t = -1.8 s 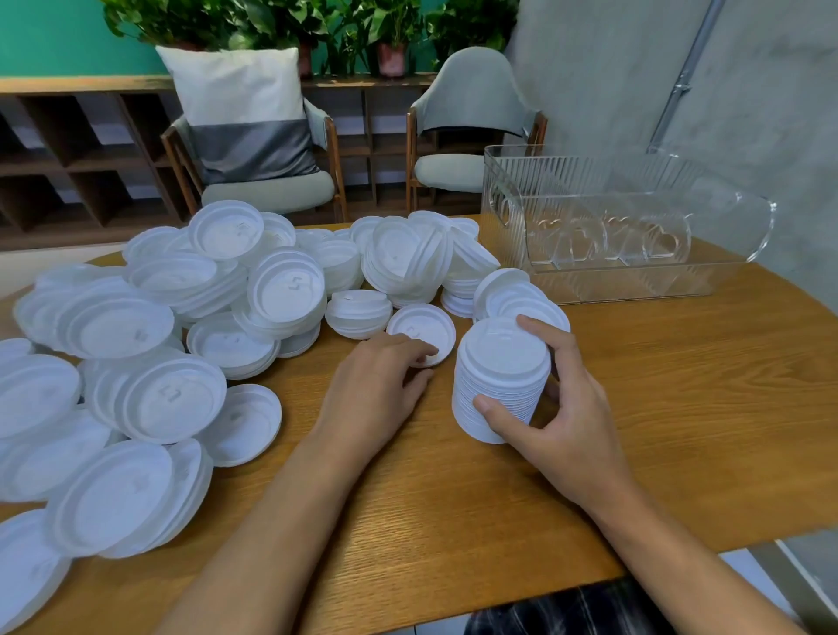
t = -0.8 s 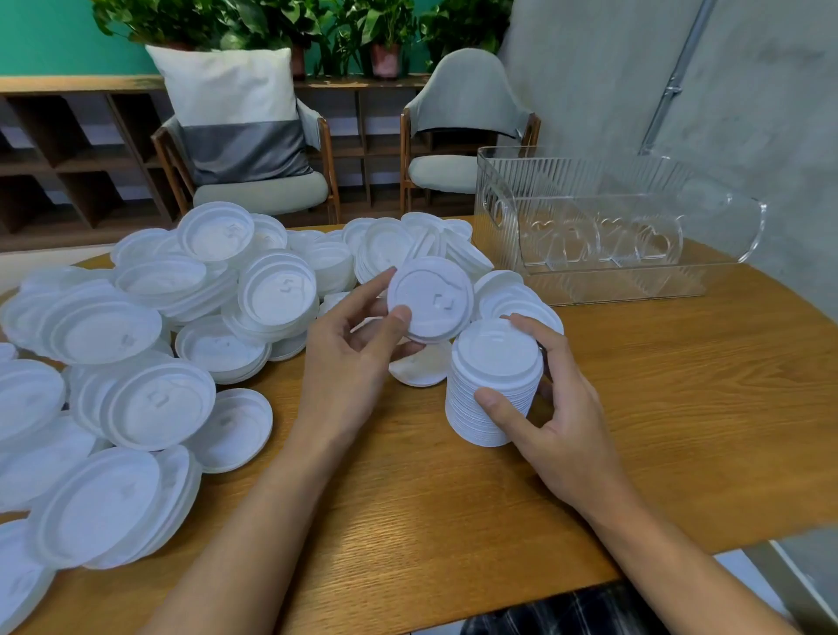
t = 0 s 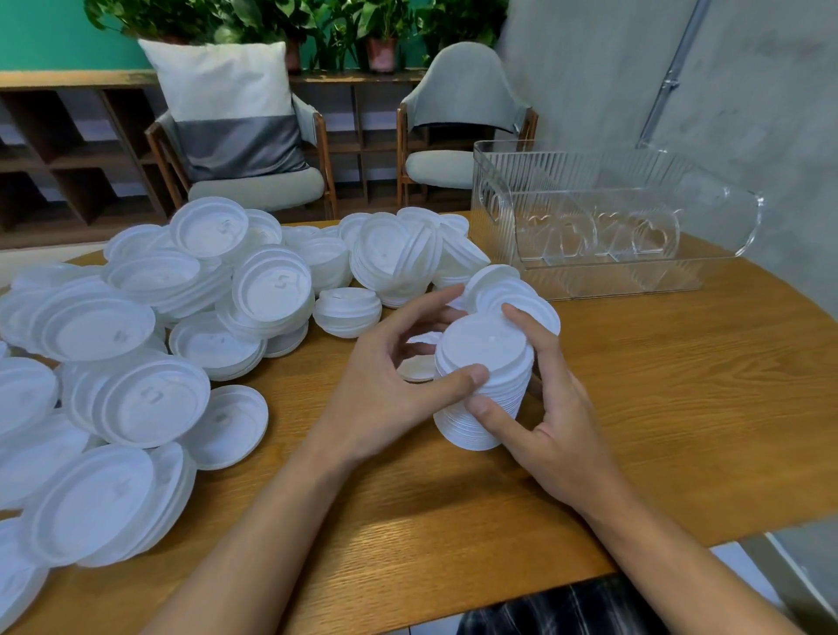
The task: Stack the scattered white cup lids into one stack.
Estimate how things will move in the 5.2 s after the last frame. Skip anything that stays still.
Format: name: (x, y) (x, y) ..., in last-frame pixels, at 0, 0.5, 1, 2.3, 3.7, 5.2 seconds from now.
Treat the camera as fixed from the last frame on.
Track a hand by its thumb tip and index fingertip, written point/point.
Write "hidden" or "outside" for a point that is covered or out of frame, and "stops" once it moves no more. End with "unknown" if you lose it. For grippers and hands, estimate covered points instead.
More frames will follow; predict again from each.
tall stack of white cup lids: (482, 391) (481, 393) (481, 393) (493, 385) (483, 391) (555, 393)
white cup lid: (420, 360) (420, 360) (420, 360) (415, 306) (479, 344) (572, 355)
left hand: (477, 374)/(463, 294) (486, 382)/(469, 304) (489, 380)/(471, 316) (417, 323)/(400, 289) (501, 386)/(477, 308) (462, 375)/(478, 341)
right hand: (472, 399)/(499, 312) (472, 400)/(502, 311) (470, 401)/(496, 313) (477, 393)/(499, 324) (471, 403)/(498, 315) (533, 412)/(565, 328)

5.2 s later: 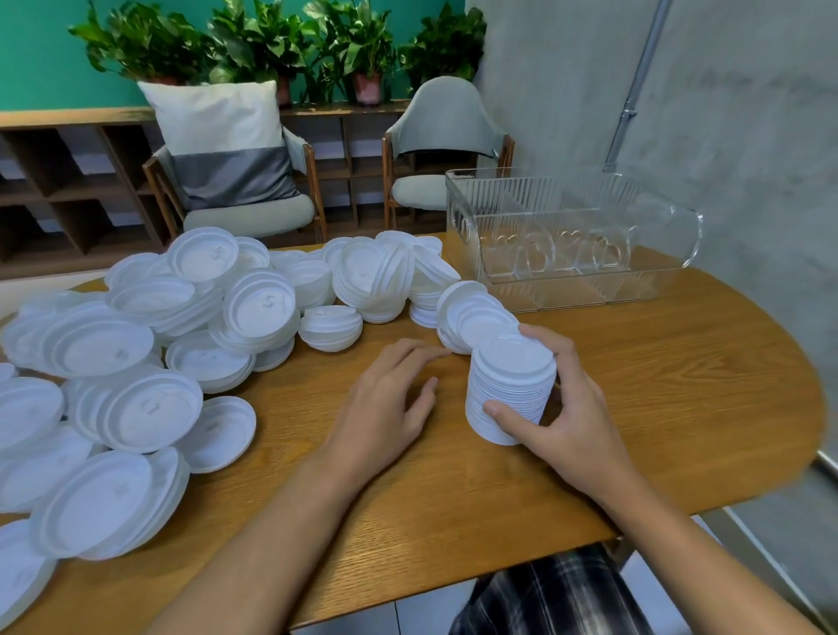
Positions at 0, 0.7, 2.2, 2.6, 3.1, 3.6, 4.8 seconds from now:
tall stack of white cup lids: (509, 391) (513, 384) (488, 386) (497, 382) (535, 367) (527, 368) (502, 367)
white cup lid: (488, 327) (463, 312) (489, 342) (499, 342) (542, 329) (534, 330) (513, 326)
white cup lid: hidden hidden hidden (471, 305) (474, 320) (447, 334) (463, 302)
left hand: (432, 380)/(445, 349) (441, 345)/(442, 327) (495, 372)/(478, 297) (495, 362)/(486, 314) (459, 351)/(468, 328) (440, 366)/(448, 352) (450, 310)/(436, 269)
right hand: (490, 409)/(517, 334) (491, 407)/(524, 332) (479, 386)/(505, 319) (482, 394)/(508, 323) (517, 376)/(553, 313) (510, 378)/(546, 312) (490, 357)/(530, 291)

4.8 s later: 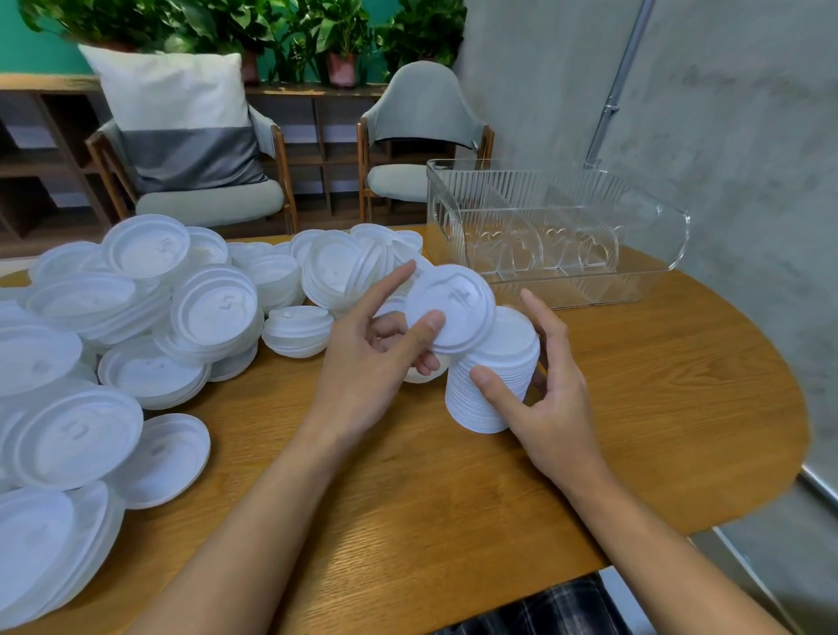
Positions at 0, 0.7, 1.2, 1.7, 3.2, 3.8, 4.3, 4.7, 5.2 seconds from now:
tall stack of white cup lids: (491, 380) (479, 386) (479, 389) (491, 379) (489, 379) (475, 393) stops
white cup lid: (449, 308) (476, 339) (480, 345) (496, 340) (496, 340) hidden hidden hidden hidden
white cup lid: (424, 368) (424, 368) (424, 368) (424, 368) (429, 295) (472, 345) (478, 348) (479, 348) (477, 355)
left hand: (436, 318)/(420, 270) (467, 370)/(466, 307) (503, 375)/(465, 316) (445, 335)/(443, 318) (394, 288)/(398, 272) (492, 354)/(476, 315) (499, 384)/(465, 297) (500, 381)/(469, 311) (490, 387)/(476, 322)
right hand: (479, 370)/(522, 296) (469, 386)/(503, 307) (466, 390)/(495, 314) (470, 391)/(509, 319) (477, 381)/(510, 312) (468, 395)/(497, 317) (470, 392)/(498, 319) (471, 394)/(502, 316) (458, 411)/(490, 325)

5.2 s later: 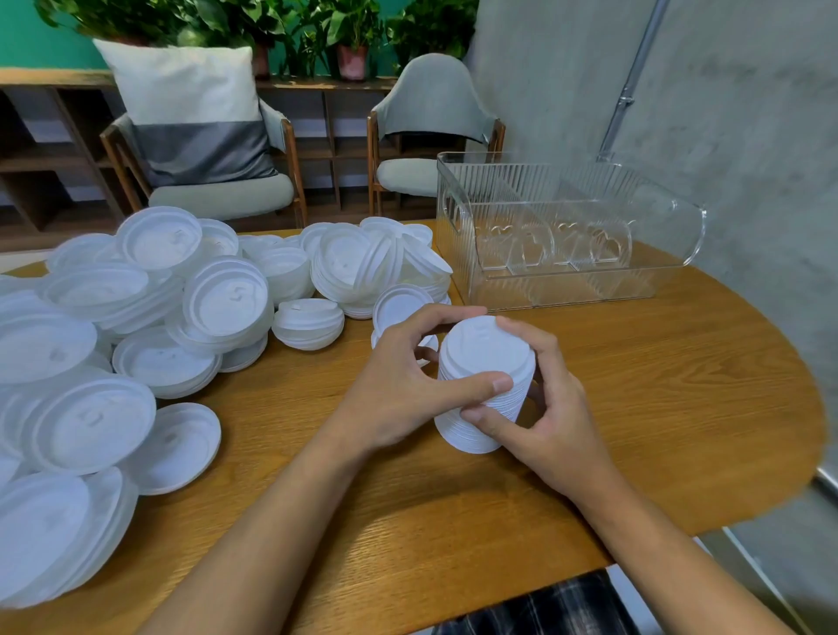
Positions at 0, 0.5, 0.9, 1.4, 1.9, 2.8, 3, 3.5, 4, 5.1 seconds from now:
tall stack of white cup lids: (483, 391) (497, 378) (497, 378) (487, 385) (475, 395) (478, 393) (478, 394) (482, 388) (491, 382) (478, 389)
white cup lid: (487, 347) (503, 337) (503, 337) (501, 341) hidden hidden hidden hidden hidden hidden
white cup lid: (402, 312) (402, 312) (424, 341) (434, 329) (459, 348) (482, 345) (481, 346) (487, 344) (495, 342) hidden
white cup lid: (426, 348) (418, 355) hidden hidden hidden (415, 338) (415, 338) (415, 338) (415, 341) (460, 341)
left hand: (500, 380)/(486, 316) (418, 374)/(417, 355) (412, 334)/(427, 321) (395, 294)/(414, 289) (449, 309)/(453, 321) (498, 373)/(470, 292) (498, 377)/(476, 304) (445, 330)/(454, 304) (413, 363)/(409, 358) (439, 301)/(445, 315)
right hand: (467, 405)/(500, 319) (478, 390)/(518, 313) (478, 390)/(518, 313) (480, 387)/(510, 311) (471, 395)/(497, 313) (473, 393)/(502, 314) (467, 401)/(501, 314) (467, 408)/(505, 322) (474, 400)/(516, 317) (469, 389)/(502, 303)

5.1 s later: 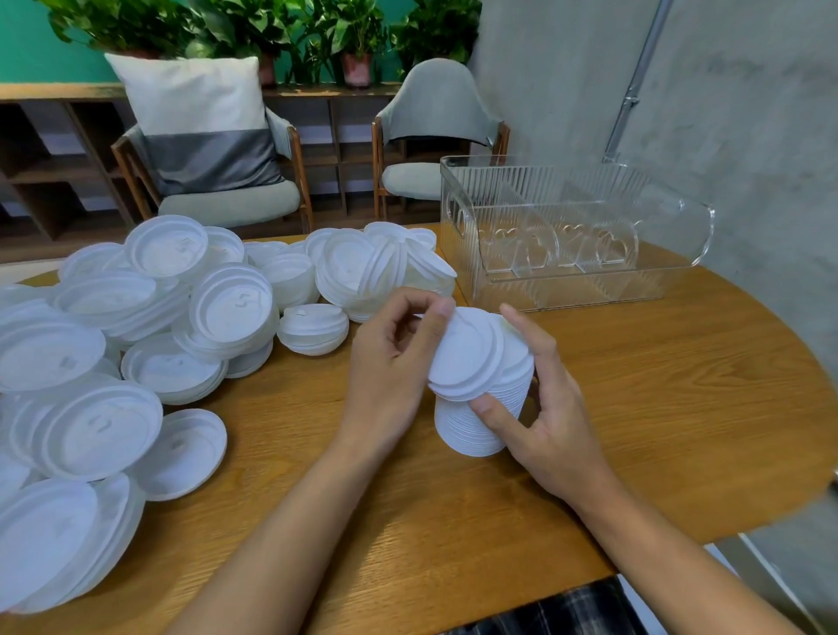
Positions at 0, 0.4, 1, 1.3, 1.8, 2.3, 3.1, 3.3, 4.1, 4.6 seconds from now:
white cup lid: (461, 347) (462, 343) (480, 341) (481, 344) (484, 338) (488, 339) (491, 337) (486, 337) hidden hidden
white cup lid: hidden hidden hidden hidden (382, 263) (383, 262) (381, 314) (387, 296) (486, 336) (487, 336)
left hand: (442, 305)/(448, 320) (475, 332)/(474, 311) (510, 365)/(479, 305) (515, 370)/(487, 313) (424, 308)/(427, 295) (407, 314)/(404, 274) (381, 307)/(376, 262) (376, 292)/(365, 264) (479, 326)/(467, 319) (508, 364)/(478, 304)

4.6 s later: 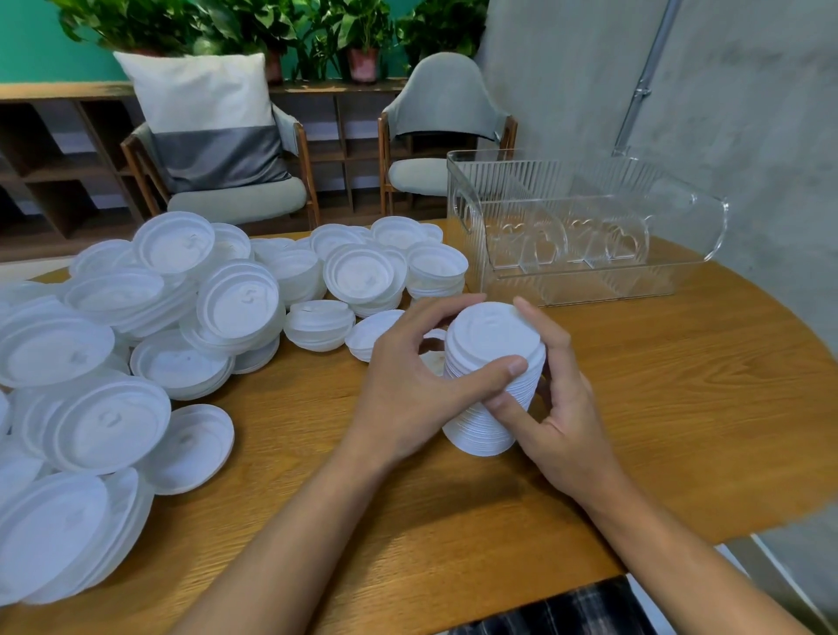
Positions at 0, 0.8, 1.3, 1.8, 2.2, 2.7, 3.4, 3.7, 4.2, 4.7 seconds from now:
white cup lid: (494, 333) (512, 333) (514, 333) (513, 331) hidden hidden hidden hidden hidden hidden
white cup lid: (433, 352) (428, 356) (436, 349) (435, 287) (501, 327) (502, 332) (507, 329) (508, 329) (510, 328) (519, 342)
white cup lid: (375, 334) (375, 334) (375, 334) (375, 334) (375, 334) (375, 334) (375, 334) (386, 339) (420, 317) (459, 317)
left hand: (515, 361)/(484, 300) (439, 343)/(442, 329) (438, 368)/(433, 365) (414, 295)/(405, 262) (498, 331)/(482, 305) (507, 353)/(490, 296) (427, 338)/(423, 317) (402, 353)/(398, 356) (424, 326)/(415, 307) (428, 303)/(424, 285)
right hand: (486, 388)/(519, 301) (495, 392)/(530, 315) (496, 391)/(530, 314) (498, 379)/(533, 309) (492, 386)/(532, 299) (493, 383)/(525, 309) (488, 388)/(527, 316) (490, 387)/(529, 314) (490, 388)/(532, 312) (498, 386)/(543, 299)

